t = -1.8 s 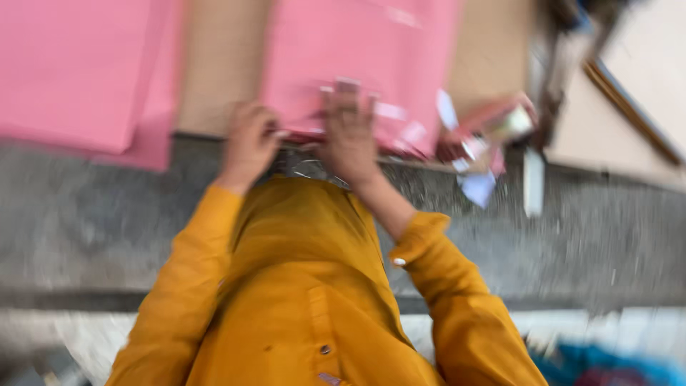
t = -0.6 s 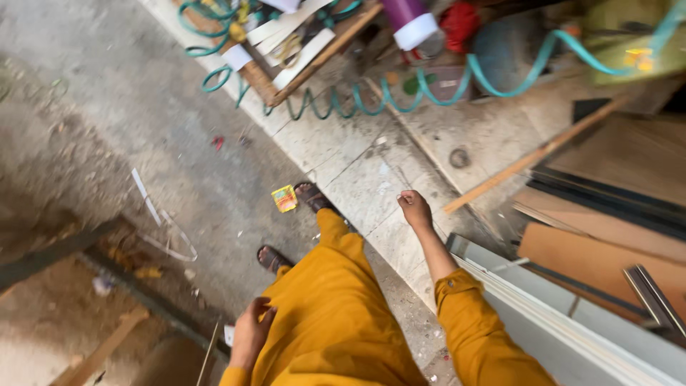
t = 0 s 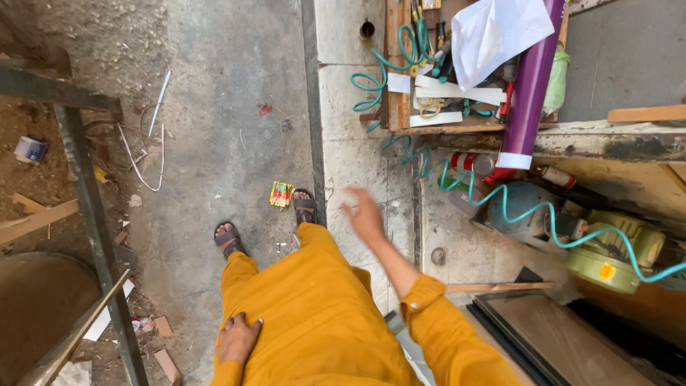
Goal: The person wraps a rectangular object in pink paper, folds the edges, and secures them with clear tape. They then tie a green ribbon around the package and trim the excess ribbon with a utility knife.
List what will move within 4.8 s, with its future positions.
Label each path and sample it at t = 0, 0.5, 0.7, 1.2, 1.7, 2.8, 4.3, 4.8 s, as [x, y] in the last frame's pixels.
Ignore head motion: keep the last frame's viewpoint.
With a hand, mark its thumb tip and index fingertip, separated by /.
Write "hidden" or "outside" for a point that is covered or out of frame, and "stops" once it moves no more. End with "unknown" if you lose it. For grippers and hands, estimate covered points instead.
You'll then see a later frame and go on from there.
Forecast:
spool of green ribbon: [554, 80] [503, 98] [536, 93] [216, 297] outside outside outside outside
yellow and black utility knife: hidden [336, 91] [336, 91] [336, 91] hidden outside outside outside
left hand: [258, 324]/[241, 317] [240, 323]/[229, 317] [258, 273]/[255, 261] [201, 321]/[194, 255] outside outside unknown
right hand: [345, 203]/[351, 190] [508, 104]/[525, 112] [540, 115]/[575, 102] [274, 315]/[265, 279] [340, 75]/[355, 78] outside unknown

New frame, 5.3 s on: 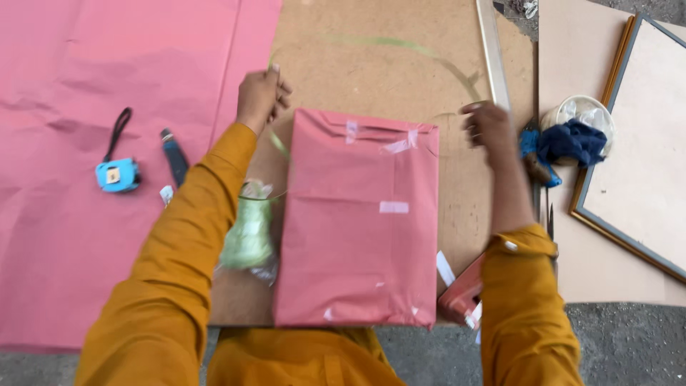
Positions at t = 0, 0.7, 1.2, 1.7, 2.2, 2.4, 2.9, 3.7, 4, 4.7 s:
pink paper-wrapped package: [359, 220] [351, 221] [350, 213] [357, 213] [361, 199] [366, 202] [358, 205] stops
length of green ribbon: [391, 43] [361, 72] [365, 64] [300, 93] [365, 92] [395, 119] [456, 174] [460, 182] [488, 177] [390, 210]
left hand: [273, 72]/[279, 93] [291, 103]/[291, 115] [282, 95]/[285, 98] [271, 105]/[284, 88] [295, 105]/[308, 111] [279, 147]/[297, 157] [300, 167]/[295, 165] [249, 187]/[235, 183] [259, 161]/[252, 170] [396, 223]/[399, 260]
right hand: [477, 112]/[466, 116] [431, 121]/[421, 127] [436, 113]/[425, 113] [443, 125]/[431, 125] [472, 140]/[441, 136] [469, 144]/[441, 138] [452, 174]/[442, 197] [534, 189]/[535, 196] [648, 183]/[664, 214] [414, 226]/[395, 206]

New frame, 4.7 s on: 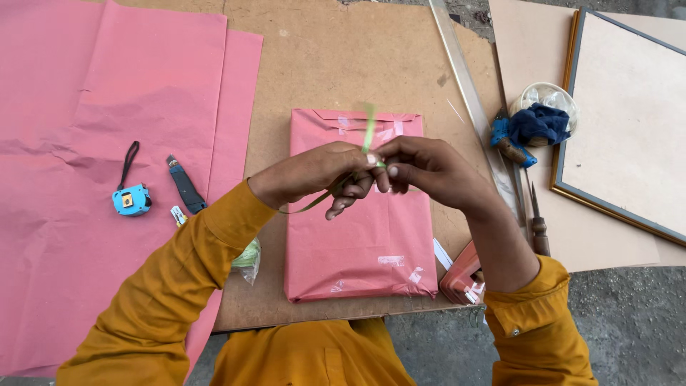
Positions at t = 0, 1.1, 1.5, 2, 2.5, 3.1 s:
pink paper-wrapped package: [359, 214] [359, 214] [359, 214] [360, 200] [354, 202] [352, 202]
length of green ribbon: [370, 155] [389, 154] [364, 196] [365, 192] [359, 194] [355, 194]
left hand: [373, 157]/[382, 193] [395, 36]/[390, 52] [377, 105]/[368, 111] [389, 105]/[380, 115] [416, 109]/[406, 119] [418, 106]/[414, 122]
right hand: [392, 171]/[375, 157] [393, 297]/[396, 292] [399, 298]/[382, 295] [397, 286]/[378, 287] [374, 289]/[371, 299] [364, 283]/[370, 291]

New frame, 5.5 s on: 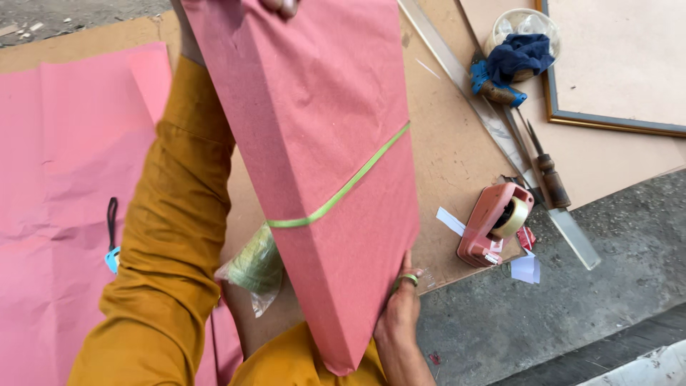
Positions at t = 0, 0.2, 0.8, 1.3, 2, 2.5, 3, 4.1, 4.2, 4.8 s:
pink paper-wrapped package: [327, 177] [330, 161] [327, 155] [356, 156] stops
length of green ribbon: [343, 191] [343, 157] [331, 151] [354, 143] [363, 130] [373, 119] [356, 135] [360, 128] [356, 132] [377, 153]
left hand: outside outside [296, 33]/[315, 38] [351, 39]/[360, 44] [356, 41]/[356, 52] [345, 87]/[345, 101] [335, 72]/[336, 91] [332, 55]/[354, 57] [330, 32]/[348, 38] [348, 2]/[357, 13]
right hand: [417, 266]/[403, 244] [433, 253]/[420, 233] [403, 239]/[412, 229] [413, 255]/[406, 251] [420, 298]/[411, 287] [412, 327]/[401, 318] [415, 346]/[391, 274] unknown

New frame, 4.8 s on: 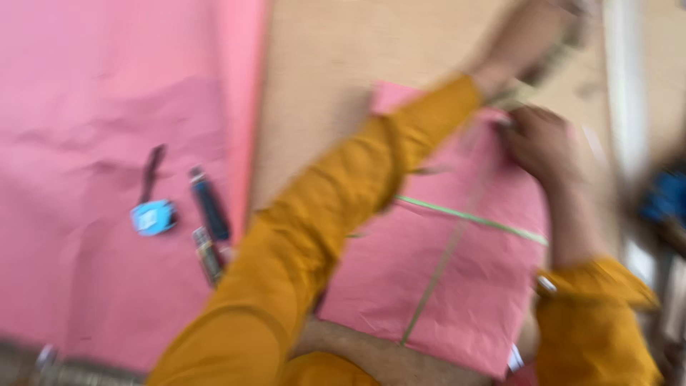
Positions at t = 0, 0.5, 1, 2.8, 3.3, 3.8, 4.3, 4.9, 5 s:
yellow and black utility knife: [208, 257] [208, 257] [153, 236] [591, 4] [569, 26] outside outside [626, 147] [607, 148]
length of green ribbon: [463, 217] [432, 207] [423, 226] hidden hidden hidden [401, 220] [377, 204] [379, 204]
left hand: outside/[558, 16] [420, 86]/[431, 93] [390, 155]/[402, 165] unknown
right hand: [504, 124]/[510, 119] [260, 248]/[247, 228] [160, 251]/[175, 228] [573, 53]/outside [571, 51]/[607, 53] outside outside [618, 156]/[664, 151] [581, 153]/[618, 141]

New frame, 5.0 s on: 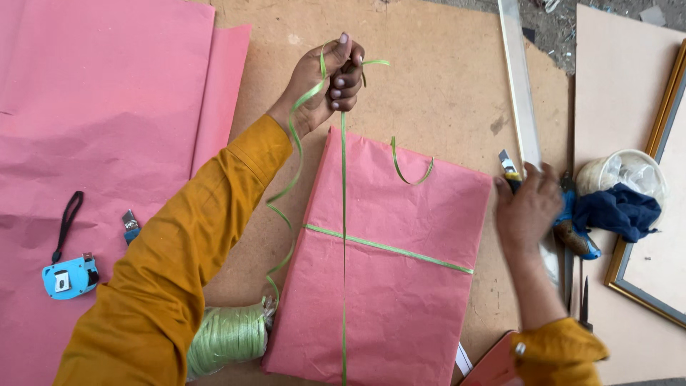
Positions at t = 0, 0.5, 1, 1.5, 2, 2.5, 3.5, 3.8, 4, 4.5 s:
pink paper-wrapped package: [375, 261] [375, 261] [375, 261] [379, 254] [424, 300] hidden hidden hidden hidden hidden
length of green ribbon: [344, 237] [392, 246] [384, 250] [375, 248] [401, 272] hidden outside outside outside outside
left hand: [344, 27]/[355, 63] [311, 78]/[317, 50] [400, 135]/[397, 143] [420, 129]/[416, 141] [487, 137]/[471, 159] unknown
right hand: [493, 179]/[515, 169] [414, 150]/[410, 153] [422, 143]/[418, 138] [439, 141]/[450, 128] [512, 187]/[510, 173] outside outside outside unknown

